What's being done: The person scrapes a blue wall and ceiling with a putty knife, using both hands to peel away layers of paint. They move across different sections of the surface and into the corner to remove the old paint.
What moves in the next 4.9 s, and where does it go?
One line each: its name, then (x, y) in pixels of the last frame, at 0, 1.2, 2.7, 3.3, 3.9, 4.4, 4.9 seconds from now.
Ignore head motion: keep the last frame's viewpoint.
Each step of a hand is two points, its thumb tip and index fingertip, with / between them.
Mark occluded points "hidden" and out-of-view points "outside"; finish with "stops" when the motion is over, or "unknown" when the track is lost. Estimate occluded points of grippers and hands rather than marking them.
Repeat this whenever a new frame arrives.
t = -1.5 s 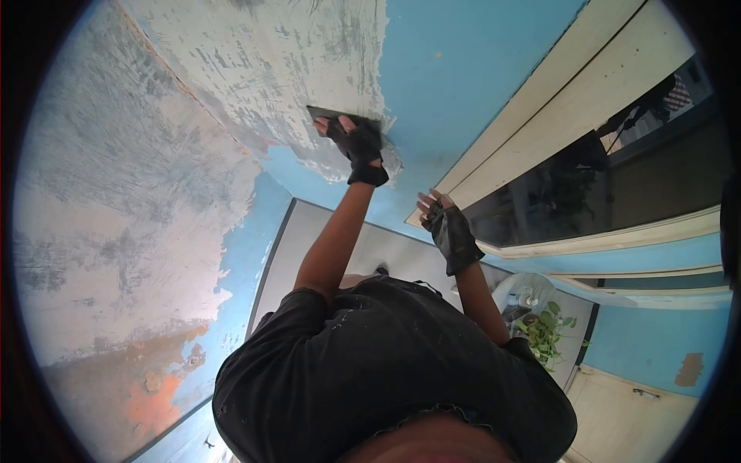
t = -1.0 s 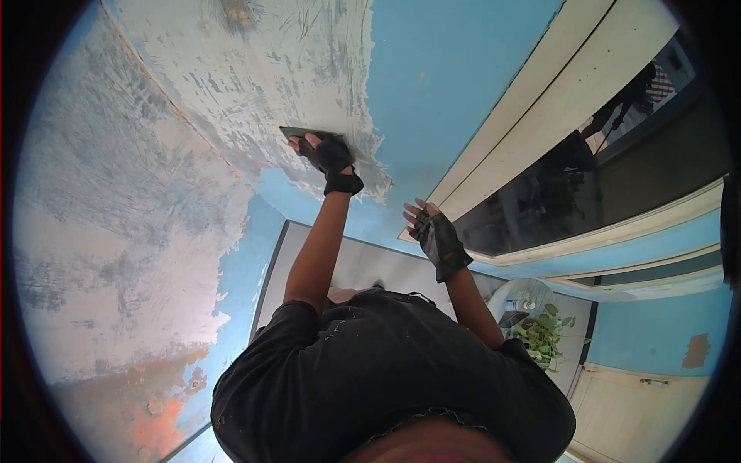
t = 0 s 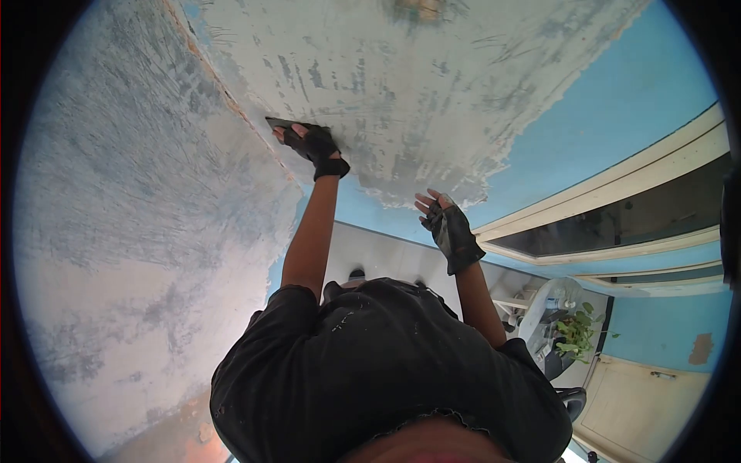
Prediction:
dark sandpaper sheet: (296, 128) (315, 130) (425, 126) (474, 158) (480, 164) (403, 144) (342, 137)
left hand: (296, 124)/(277, 130) (310, 129)/(289, 122) (431, 124)/(388, 115) (478, 157)/(441, 151) (483, 165)/(445, 153) (397, 143)/(372, 136) (329, 131)/(310, 131)
right hand: (443, 197)/(427, 190) (399, 194)/(389, 189) (459, 226)/(444, 227) (474, 222)/(459, 223) (473, 220)/(462, 221) (468, 210)/(453, 215) (420, 194)/(407, 198)

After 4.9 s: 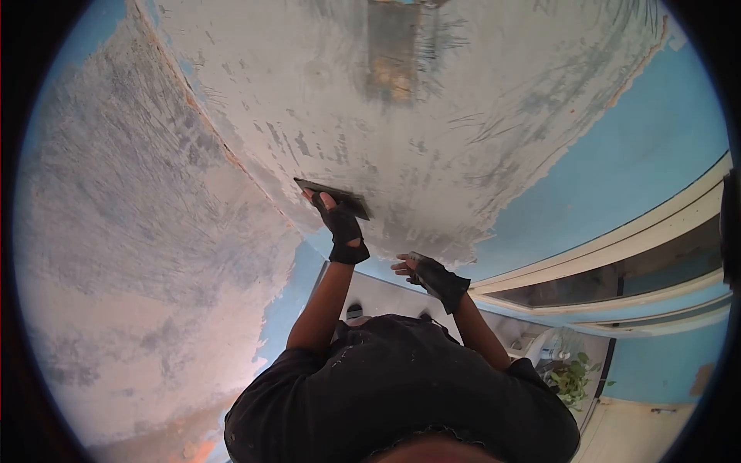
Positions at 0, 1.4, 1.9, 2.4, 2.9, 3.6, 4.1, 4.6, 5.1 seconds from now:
dark sandpaper sheet: (333, 198) (330, 199) (452, 240) (475, 245) (468, 243) (386, 217) (309, 202) (293, 203) (304, 209)
left hand: (319, 194)/(304, 188) (313, 201)/(306, 186) (450, 244)/(422, 226) (477, 245)/(443, 231) (469, 244)/(436, 230) (378, 212)/(358, 206) (292, 197)/(292, 189) (277, 200)/(279, 191) (289, 205)/(289, 196)
right hand: (407, 257)/(396, 259) (420, 266)/(410, 263) (494, 287)/(481, 283) (511, 292)/(496, 287) (514, 291)/(497, 287) (466, 278)/(450, 277) (403, 252)/(392, 250) (391, 254)/(383, 252) (390, 273)/(382, 270)

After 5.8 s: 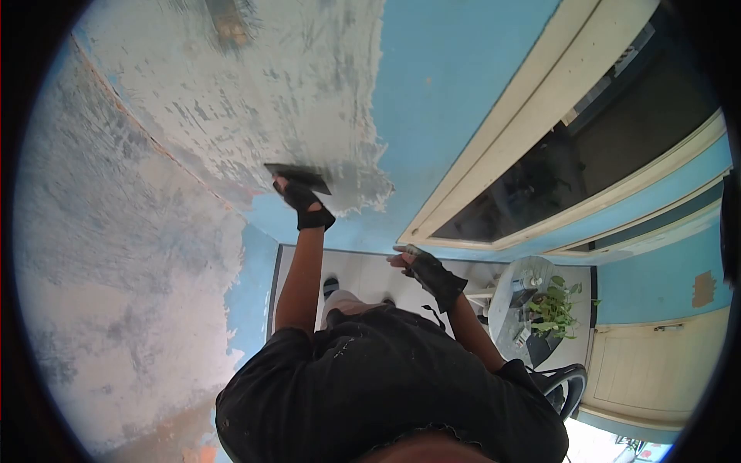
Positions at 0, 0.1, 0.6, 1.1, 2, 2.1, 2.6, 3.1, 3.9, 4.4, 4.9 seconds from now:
dark sandpaper sheet: (298, 177) (326, 180) (329, 178) (317, 176) (237, 179) (238, 177) (212, 173) (199, 150) (177, 141) (172, 126) (113, 81)
left hand: (278, 177)/(288, 165) (310, 177)/(306, 169) (312, 168)/(302, 166) (293, 173)/(286, 167) (219, 173)/(218, 172) (221, 174)/(217, 174) (191, 160)/(200, 165) (191, 146)/(181, 146) (194, 143)/(168, 129) (188, 130)/(168, 109) (124, 77)/(110, 58)
right hand: (403, 252)/(394, 248) (415, 257)/(405, 253) (442, 257)/(428, 253) (430, 245)/(418, 242) (291, 217)/(289, 216) (282, 224)/(280, 224) (324, 232)/(321, 231) (324, 225)/(321, 225) (206, 214)/(206, 194) (220, 215)/(213, 199) (231, 222)/(223, 205)

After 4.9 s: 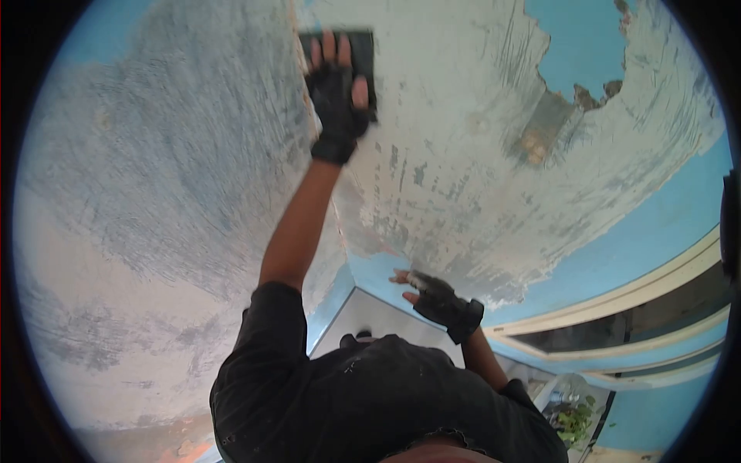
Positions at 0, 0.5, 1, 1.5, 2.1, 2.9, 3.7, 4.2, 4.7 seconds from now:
dark sandpaper sheet: (340, 73) outside outside (351, 126) (361, 144) (342, 119) (352, 153) (364, 183) (356, 206)
left hand: (363, 81)/(345, 37) outside outside (366, 139)/(354, 102) (378, 156)/(368, 120) (363, 129)/(344, 90) (374, 166)/(358, 133) (373, 189)/(346, 170) (352, 198)/(338, 195)
right hand: (404, 297)/(399, 276) (385, 284)/(378, 267) (372, 284)/(366, 264) (383, 296)/(380, 278) (376, 302)/(372, 285) (382, 290)/(379, 267) (376, 288)/(373, 264) (372, 289)/(371, 266) (401, 287)/(401, 268)

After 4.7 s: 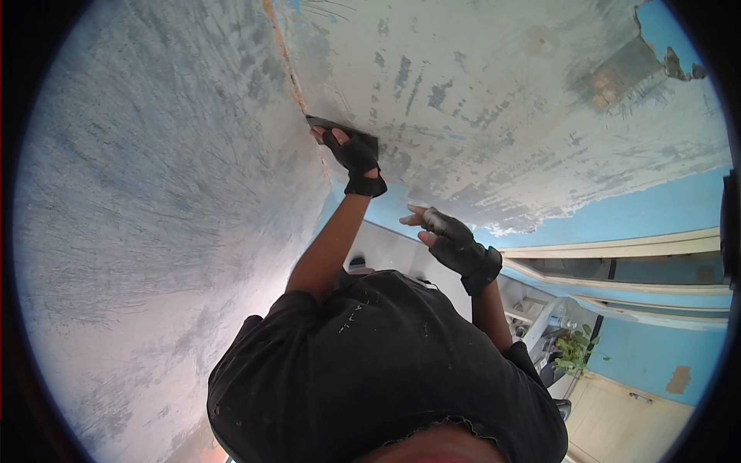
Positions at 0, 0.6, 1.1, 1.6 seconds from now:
dark sandpaper sheet: (344, 134) (374, 148) (347, 138) (390, 139)
left hand: (339, 126)/(319, 124) (371, 141)/(341, 136) (336, 131)/(321, 130) (384, 139)/(352, 124)
right hand: (419, 237)/(412, 209) (448, 249)/(436, 225) (449, 251)/(436, 231) (428, 239)/(420, 216)

